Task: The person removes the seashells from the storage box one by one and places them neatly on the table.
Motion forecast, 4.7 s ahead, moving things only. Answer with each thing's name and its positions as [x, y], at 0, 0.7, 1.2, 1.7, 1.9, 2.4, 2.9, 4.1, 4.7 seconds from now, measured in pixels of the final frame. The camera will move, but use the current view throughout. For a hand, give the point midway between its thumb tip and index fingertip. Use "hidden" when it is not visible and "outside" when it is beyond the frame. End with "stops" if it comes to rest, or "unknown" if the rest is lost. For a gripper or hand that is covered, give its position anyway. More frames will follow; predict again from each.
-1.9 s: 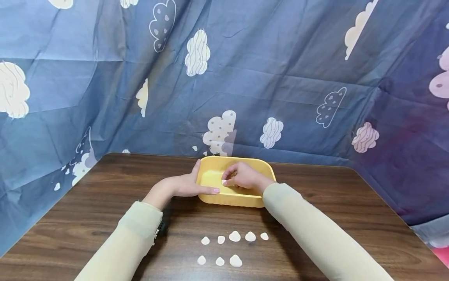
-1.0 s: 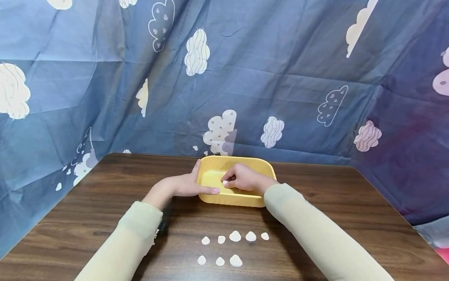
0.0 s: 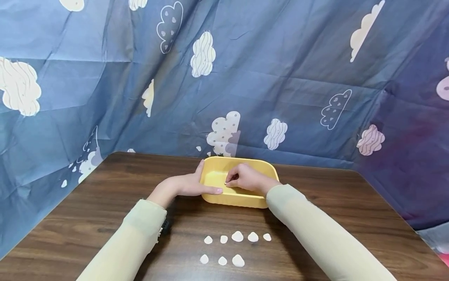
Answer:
small white seashell: [227, 184] [228, 182] [228, 182] [230, 184] [230, 184] [228, 184] [243, 162] [256, 253] [256, 254]
right hand: [233, 186] [234, 183] [234, 185] [234, 186] [235, 185] [233, 186] [247, 163] [258, 254] [257, 255]

